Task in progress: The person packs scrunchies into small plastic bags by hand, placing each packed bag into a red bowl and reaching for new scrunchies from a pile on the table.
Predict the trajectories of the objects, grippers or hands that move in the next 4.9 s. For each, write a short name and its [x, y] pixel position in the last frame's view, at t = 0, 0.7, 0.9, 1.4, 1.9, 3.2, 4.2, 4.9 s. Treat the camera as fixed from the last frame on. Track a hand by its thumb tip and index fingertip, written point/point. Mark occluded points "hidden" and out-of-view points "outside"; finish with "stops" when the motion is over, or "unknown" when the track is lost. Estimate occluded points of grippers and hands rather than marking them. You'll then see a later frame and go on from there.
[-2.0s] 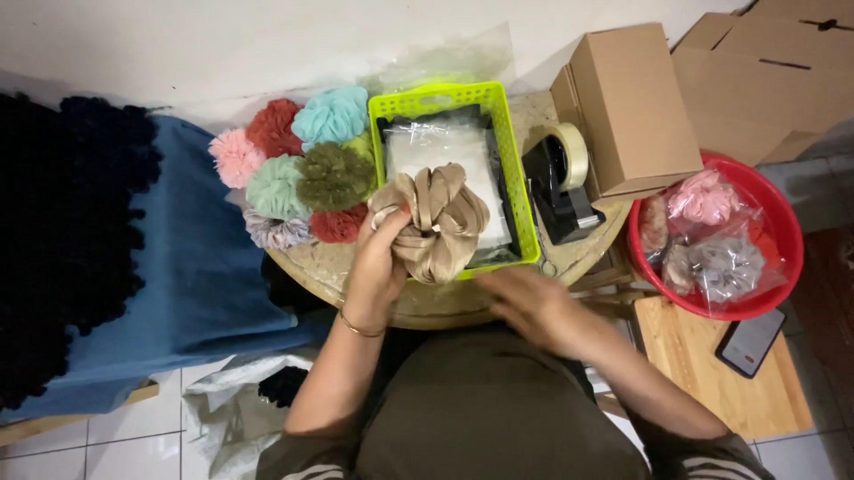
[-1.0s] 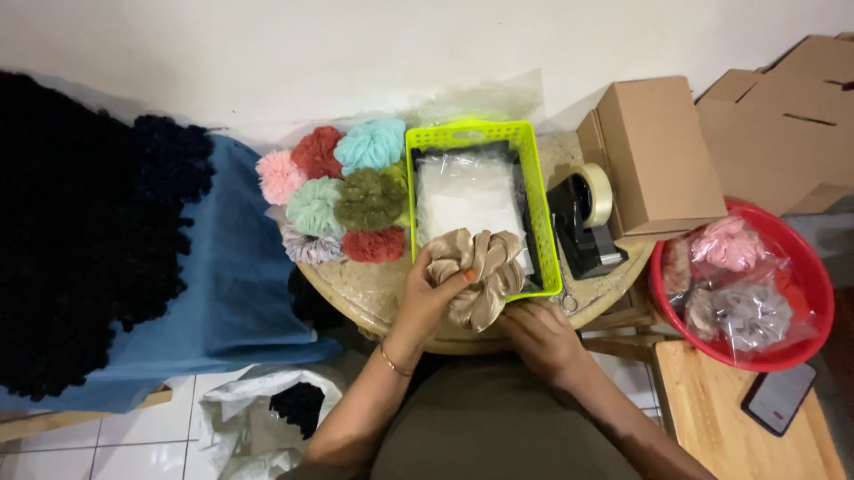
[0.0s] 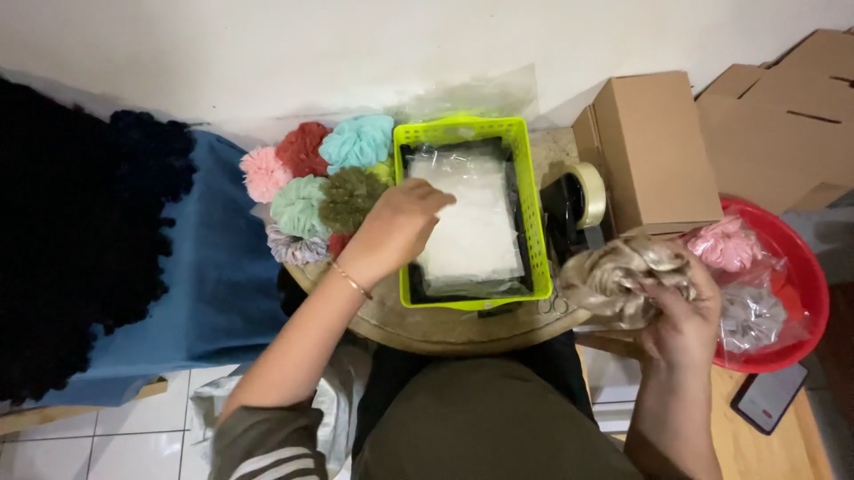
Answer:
beige satin scrunchie: [627, 280] [597, 310] [598, 308] [595, 309] [608, 308] [589, 156] [661, 195] [580, 296]
small clear plastic bag: hidden hidden hidden hidden [490, 174] [524, 143] [600, 139] [530, 223]
left hand: [431, 213]/[453, 201] [457, 250]/[462, 226] [469, 282]/[483, 242] [467, 253]/[471, 256] [474, 171]/[479, 174] [475, 200]/[465, 188] [497, 171]/[507, 170] [545, 200]/[516, 204]
right hand: [644, 284]/[663, 247] [603, 307]/[617, 268] [603, 304]/[616, 269] [600, 307]/[613, 271] [636, 281]/[600, 264] [588, 110]/[589, 111] [656, 135]/[652, 144] [552, 260]/[533, 256]

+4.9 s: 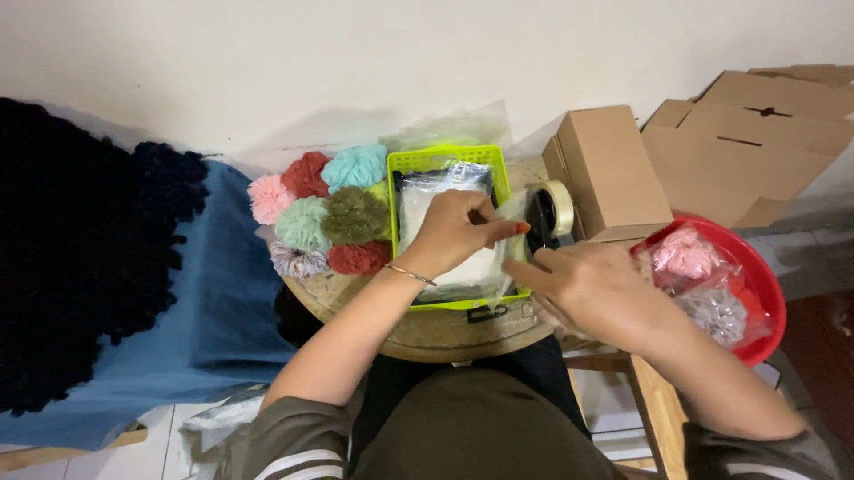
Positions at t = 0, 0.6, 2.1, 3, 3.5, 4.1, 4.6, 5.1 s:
beige satin scrunchie: [558, 309] [585, 295] [588, 235] [667, 185] [582, 224] [577, 245] [566, 210] [535, 215]
small clear plastic bag: [510, 247] [541, 245] [569, 245] [565, 241] [570, 247] [568, 255] [560, 228] [534, 225]
left hand: [522, 226]/[497, 231] [500, 240]/[525, 238] [532, 227]/[538, 203] [535, 227]/[539, 227] [544, 225]/[546, 212] [548, 229]/[555, 211] [532, 199]/[551, 155] [517, 184]/[531, 140]
right hand: [531, 278]/[515, 276] [561, 262]/[555, 255] [602, 220]/[592, 203] [694, 149]/[728, 129] [592, 209]/[604, 191] [557, 249]/[555, 219] [567, 218]/[580, 155] [538, 250]/[540, 225]

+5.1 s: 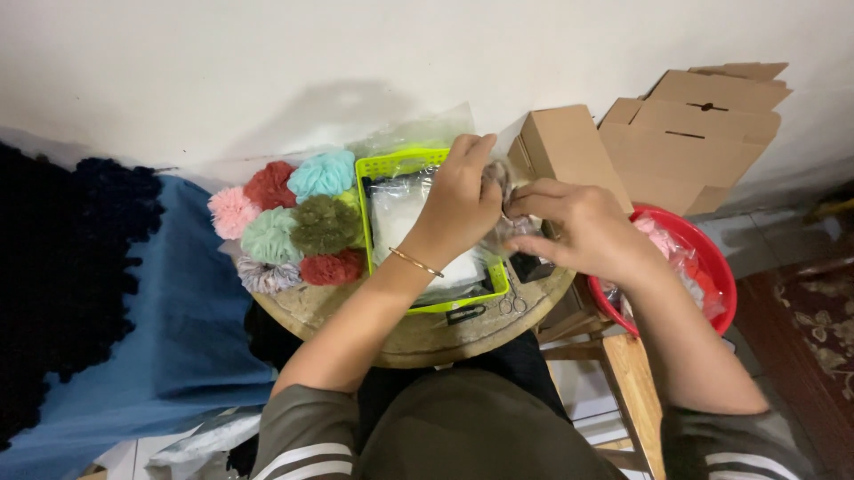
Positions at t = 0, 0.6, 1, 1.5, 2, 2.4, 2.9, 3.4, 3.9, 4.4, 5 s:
beige satin scrunchie: [504, 211] [476, 240] [492, 258] [488, 254] [489, 286] [488, 279] [491, 281] [497, 287] [462, 339] [447, 354] [443, 365]
small clear plastic bag: [504, 220] [477, 236] [496, 246] [488, 245] [492, 275] [491, 271] [493, 271] [499, 284] [463, 337] [448, 351] [445, 358]
left hand: [485, 182]/[496, 138] [469, 172]/[467, 133] [467, 233]/[447, 176] [467, 233]/[490, 220] [448, 247]/[480, 212] [449, 249]/[463, 214] [428, 227]/[443, 210] [474, 254]/[484, 251] [444, 304]/[448, 283] [425, 319]/[431, 307] [423, 353]/[421, 357]
right hand: [509, 244]/[510, 220] [500, 235]/[496, 232] [505, 215]/[505, 216] [531, 170]/[527, 156] [536, 229]/[530, 217] [553, 216]/[528, 226] [558, 219]/[535, 226] [568, 235]/[541, 226] [472, 299]/[471, 287] [471, 315]/[464, 308] [481, 327]/[462, 335]

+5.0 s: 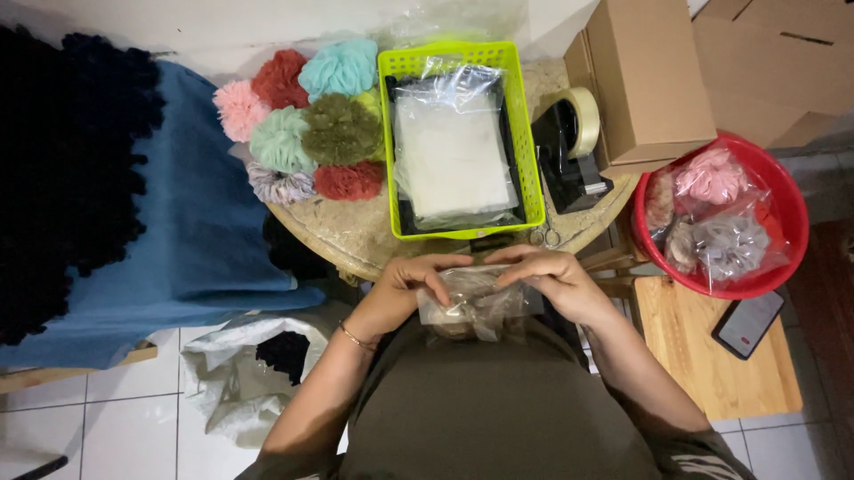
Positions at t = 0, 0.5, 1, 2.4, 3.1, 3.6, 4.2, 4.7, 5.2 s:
beige satin scrunchie: [474, 309] [475, 304] [481, 264] [486, 262] [472, 215] [478, 212] [518, 271] [828, 200] [774, 198]
small clear plastic bag: [476, 303] [475, 299] [481, 267] [485, 261] [472, 221] [476, 217] [514, 273] [834, 202] [773, 199]
left hand: [453, 295]/[451, 299] [467, 306]/[445, 233] [461, 268]/[429, 193] [489, 286]/[459, 204] [452, 215]/[451, 210] [448, 215]/[456, 207] [507, 272]/[494, 197] [438, 250]/[441, 221] [419, 255]/[422, 226]
right hand: [519, 271]/[497, 279] [531, 274]/[499, 292] [537, 284]/[559, 192] [509, 261]/[520, 204] [464, 294]/[463, 291] [445, 295]/[450, 219] [537, 253]/[539, 239] outside [807, 211]/[794, 228]

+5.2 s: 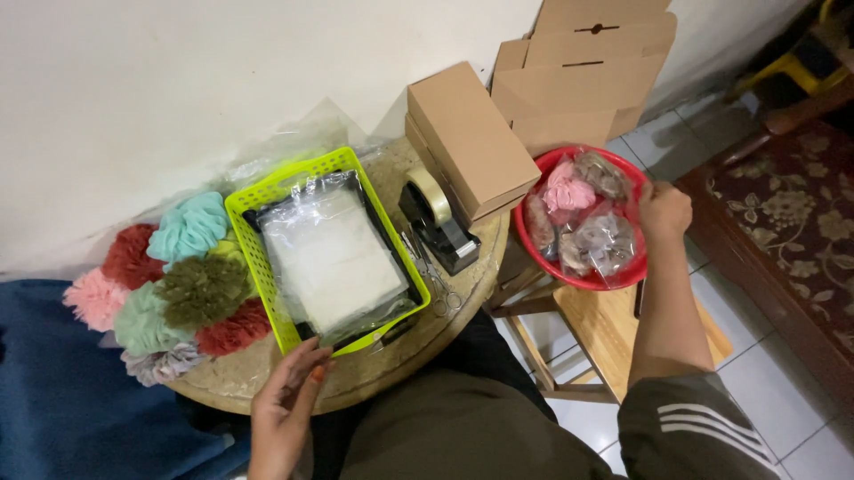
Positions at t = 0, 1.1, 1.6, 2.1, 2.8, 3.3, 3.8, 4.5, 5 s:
pale sage green scrunchie: [145, 319] [145, 319] [145, 319] [145, 319] [181, 320] [102, 310] [331, 290] [349, 269] [356, 269]
black thread snips: [398, 331] [398, 331] hidden hidden hidden [454, 339] [456, 276] [403, 270] [385, 271]
left hand: [320, 372]/[313, 342] [281, 389]/[285, 364] [244, 421]/[238, 402] [216, 419]/[208, 402] [202, 344]/[177, 294] [98, 317]/[58, 290] [282, 283]/[301, 247] [352, 270]/[322, 236] [344, 273]/[324, 235]
right hand: [649, 183]/[648, 199] [540, 272]/[531, 258] [407, 356]/[394, 351] [419, 355]/[415, 351] [429, 352]/[416, 344] [443, 353]/[446, 355] [441, 275]/[425, 259] [382, 274]/[371, 264] [380, 266]/[354, 258]

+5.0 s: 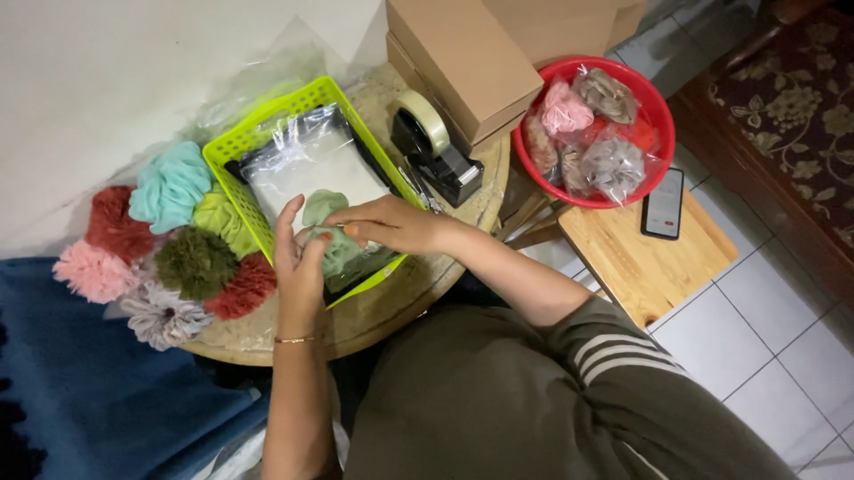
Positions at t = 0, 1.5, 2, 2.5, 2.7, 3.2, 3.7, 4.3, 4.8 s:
pale sage green scrunchie: [328, 229] [327, 239] [325, 245] [324, 250] [322, 248] [314, 244] [311, 249] stops
black thread snips: [358, 228] [368, 237] [363, 236] [359, 239] [362, 245] [355, 267] [371, 240] [354, 260] [368, 243]
left hand: [316, 235]/[290, 197] [326, 256]/[292, 219] [337, 259]/[329, 230] [330, 268]/[324, 227] [331, 266]/[325, 225] [316, 249]/[315, 229] [320, 258]/[295, 230] [317, 253]/[287, 214] [323, 260]/[288, 214]
right hand: [350, 223]/[323, 217] [355, 241]/[327, 250] [350, 242]/[330, 240] [348, 243]/[326, 236] [351, 247]/[334, 242] [350, 270]/[327, 266] [358, 238]/[345, 241] [351, 267]/[329, 256] [352, 247]/[339, 246]

